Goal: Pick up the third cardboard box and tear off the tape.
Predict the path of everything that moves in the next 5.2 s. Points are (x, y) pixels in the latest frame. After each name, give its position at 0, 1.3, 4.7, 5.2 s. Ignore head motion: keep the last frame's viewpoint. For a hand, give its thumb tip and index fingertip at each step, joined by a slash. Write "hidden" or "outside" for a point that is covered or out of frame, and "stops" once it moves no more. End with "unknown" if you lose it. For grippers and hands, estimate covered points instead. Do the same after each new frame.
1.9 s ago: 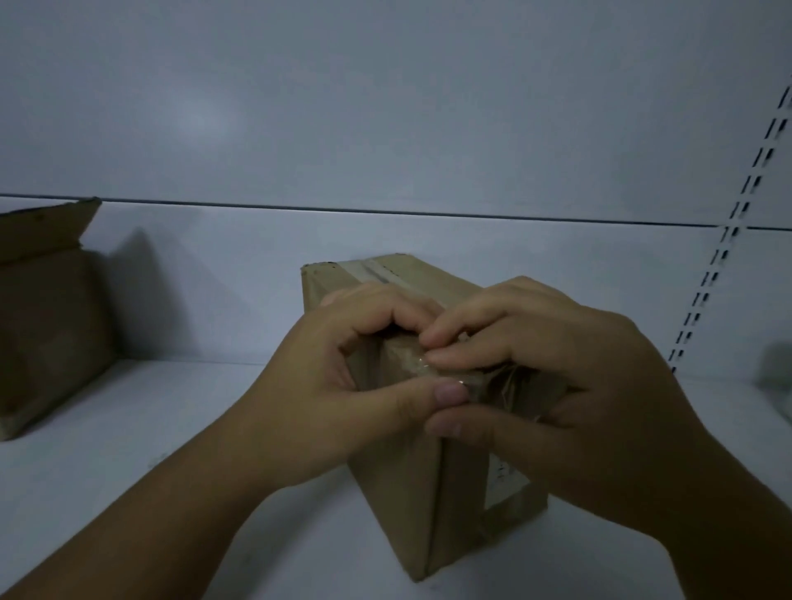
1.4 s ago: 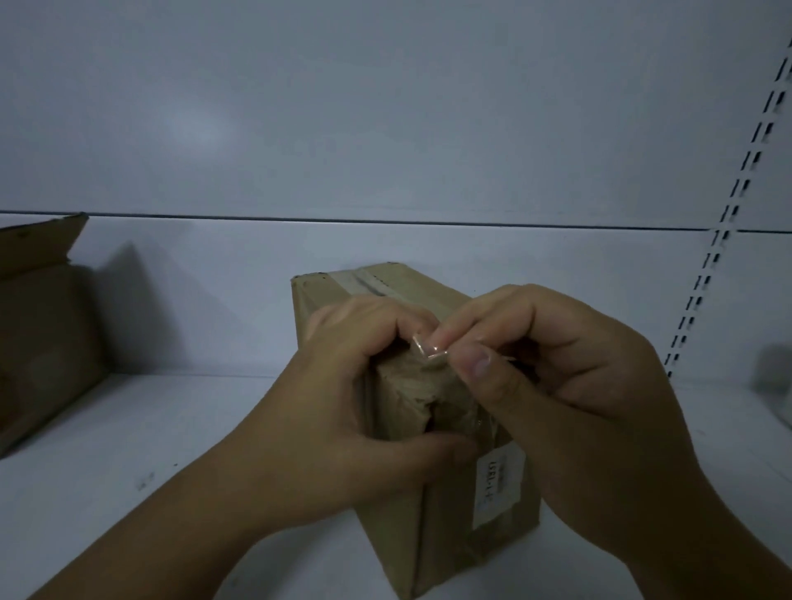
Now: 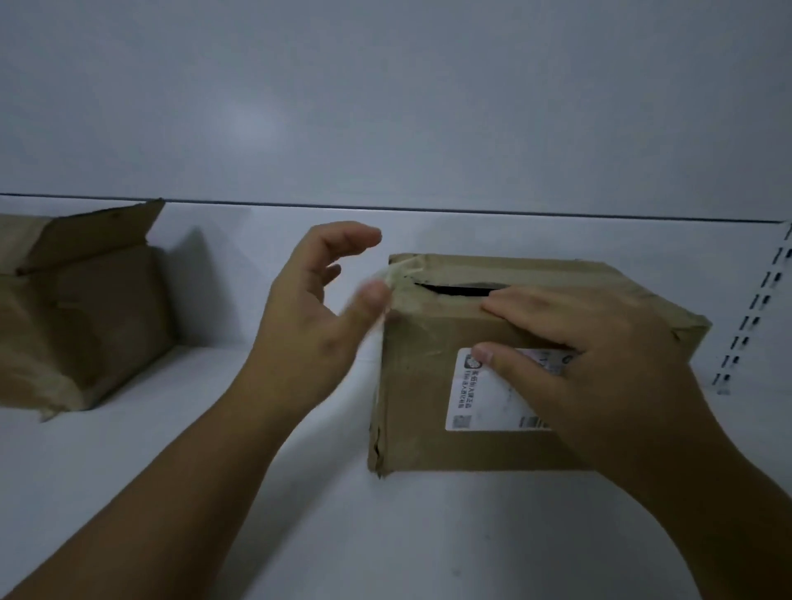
small cardboard box with white labels: (526, 365) (536, 366) (435, 387) (416, 401)
strip of clear packing tape: (406, 275) (430, 292) (408, 309) (419, 314)
left hand: (400, 276)/(382, 230) (429, 306)/(415, 313) (354, 266)/(425, 237) (412, 294)/(436, 266)
right hand: (472, 347)/(482, 301) (482, 336)/(489, 293) (450, 369)/(435, 318) (374, 370)/(441, 312)

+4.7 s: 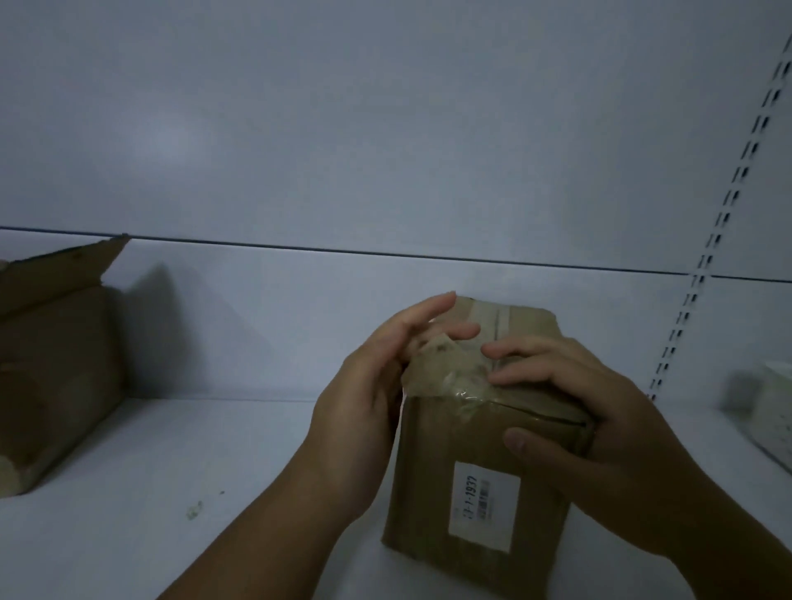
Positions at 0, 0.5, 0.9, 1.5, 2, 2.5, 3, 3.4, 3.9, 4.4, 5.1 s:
small cardboard box with white labels: (489, 445) (455, 469) (446, 469) (451, 468) (455, 468) (456, 461) (464, 461) (456, 489) (333, 455) (274, 462) (278, 455)
strip of clear packing tape: (452, 369) (460, 372) (465, 369) (459, 371) (462, 362) (474, 350) (541, 311) (507, 274) (462, 272) (405, 309) (418, 341)
left hand: (394, 327)/(460, 299) (444, 350)/(466, 324) (425, 344)/(468, 330) (427, 349)/(467, 328) (430, 348)/(461, 321) (430, 346)/(457, 307) (405, 344)/(452, 356) (499, 463)/(461, 381) (247, 381)/(246, 385) (333, 304)/(319, 332) (347, 305)/(324, 343)
right hand: (503, 428)/(478, 377) (425, 432)/(490, 374) (453, 412)/(496, 398) (463, 415)/(485, 428) (470, 389)/(487, 406) (495, 339)/(505, 362) (579, 292)/(568, 302) (530, 256)/(514, 257) (489, 237)/(481, 248) (432, 275)/(416, 288) (450, 362)/(425, 320)

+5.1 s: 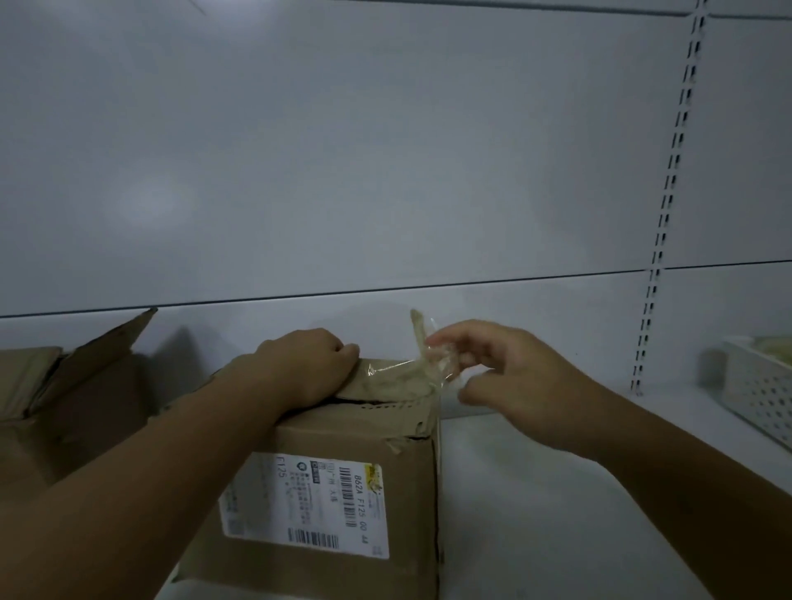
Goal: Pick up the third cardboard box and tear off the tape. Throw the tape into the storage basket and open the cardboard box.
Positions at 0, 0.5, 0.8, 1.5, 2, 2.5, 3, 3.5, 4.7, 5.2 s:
small cardboard box with white labels: (316, 480) (327, 476) (330, 474) (316, 462) (307, 455) stops
strip of clear packing tape: (421, 365) (406, 367) (428, 308) (483, 334) (607, 357) outside outside outside outside outside
left hand: (354, 340)/(338, 377) (356, 339)/(337, 378) (354, 339)/(340, 373) (353, 338)/(338, 371) (363, 299)/(361, 311) (755, 338)/(781, 319) outside outside outside outside
right hand: (449, 379)/(424, 346) (414, 364)/(385, 342) (446, 312)/(421, 273) (485, 328)/(473, 326) (616, 348)/(594, 355) outside outside outside outside outside

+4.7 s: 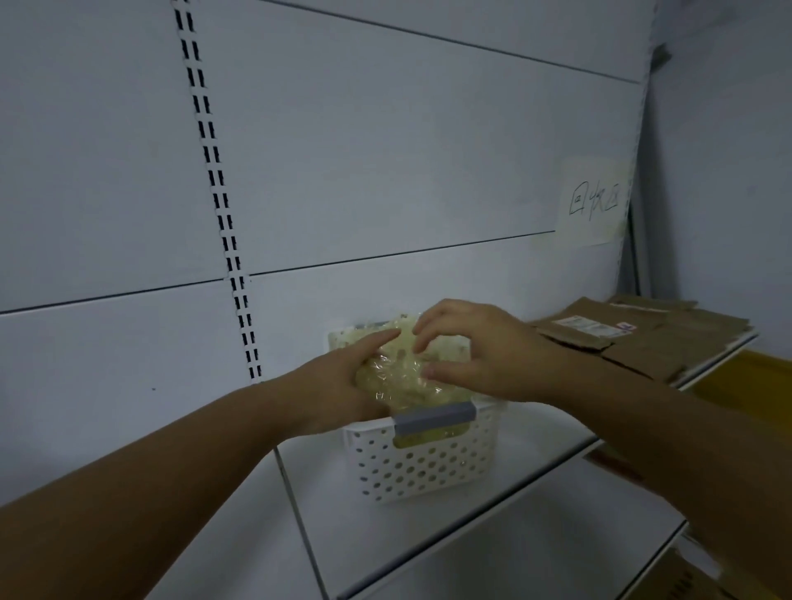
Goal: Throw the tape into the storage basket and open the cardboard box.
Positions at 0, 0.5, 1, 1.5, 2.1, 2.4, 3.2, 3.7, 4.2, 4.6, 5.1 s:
strip of clear packing tape: (398, 371) (390, 375) (367, 355) (388, 367) (393, 364) (390, 366) (374, 355) (374, 355) hidden hidden hidden
left hand: (410, 404)/(408, 325) (382, 386)/(385, 346) (330, 317)/(366, 313) (358, 301)/(342, 292) (377, 351)/(378, 356) (378, 373)/(364, 336) (267, 291)/(275, 287) outside outside outside outside
right hand: (417, 370)/(408, 352) (425, 363)/(413, 376) (402, 367)/(405, 346) (410, 359)/(431, 374) (426, 341)/(422, 353) (423, 343)/(409, 334) (402, 300)/(413, 300) outside outside outside outside

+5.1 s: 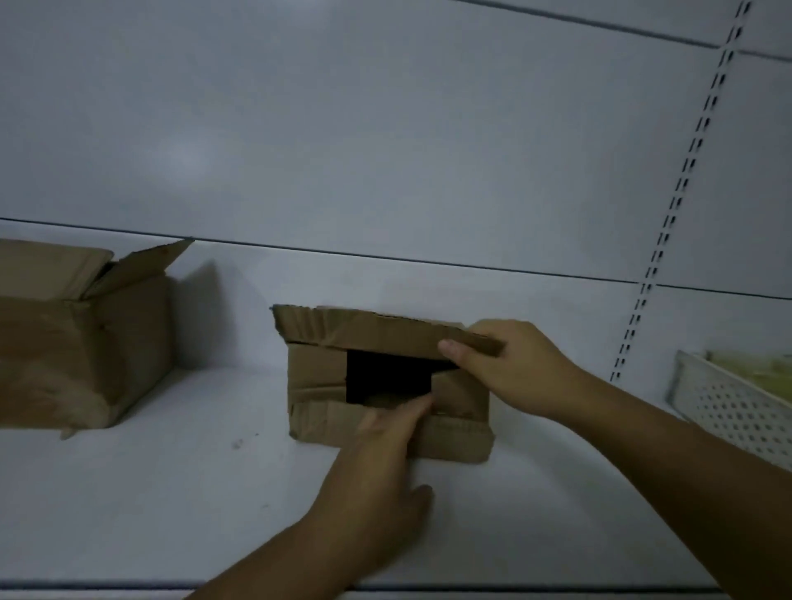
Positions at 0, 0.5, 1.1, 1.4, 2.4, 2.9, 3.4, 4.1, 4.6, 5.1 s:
small cardboard box with white labels: (389, 384) (394, 423) (391, 425) (385, 429) (392, 432) (383, 440) (382, 467) (415, 485) (444, 458) (456, 500)
left hand: (442, 470)/(451, 389) (431, 546)/(455, 431) (331, 372)/(258, 327) (235, 432)/(279, 367) (226, 416)/(242, 433) unknown
right hand: (437, 339)/(460, 374) (426, 343)/(468, 379) (405, 345)/(451, 379) (402, 356)/(439, 384) (424, 422)/(410, 334) (429, 358)/(409, 342) (419, 383)/(438, 353) (485, 392)/(474, 372) (516, 373)/(517, 344) (546, 403)/(532, 398)

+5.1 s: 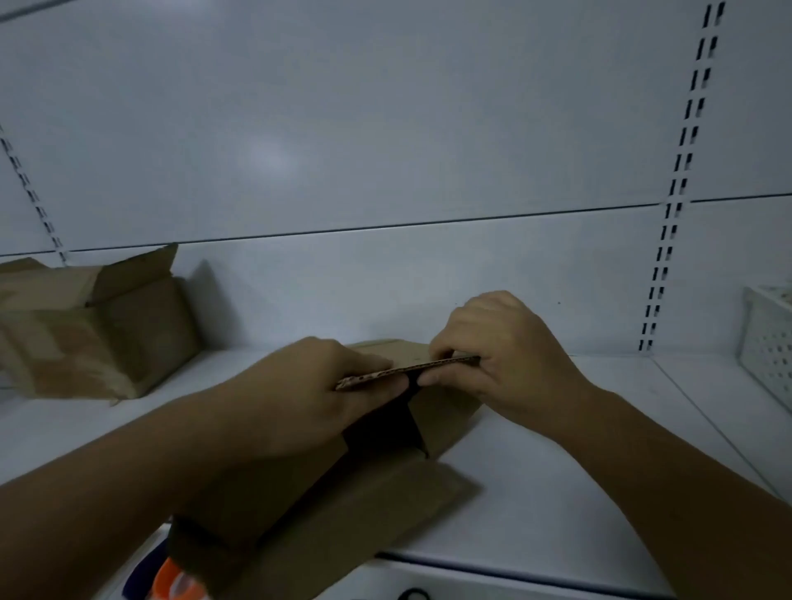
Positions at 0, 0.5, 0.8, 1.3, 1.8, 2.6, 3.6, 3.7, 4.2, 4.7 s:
small cardboard box with white labels: (328, 464) (313, 406) (326, 398) (331, 402) (342, 457) (385, 489) (664, 521) outside hidden hidden
left hand: (414, 378)/(409, 375) (342, 300)/(357, 310) (351, 304)/(366, 321) (360, 322)/(378, 348) (413, 366)/(428, 402) (434, 451)/(449, 396) (491, 365)/(416, 263) (622, 399)/(505, 268) unknown
right hand: (413, 368)/(431, 363) (450, 332)/(443, 332) (418, 388)/(386, 343) (419, 406)/(427, 413) (354, 432)/(363, 437) (445, 417)/(481, 355) outside unknown

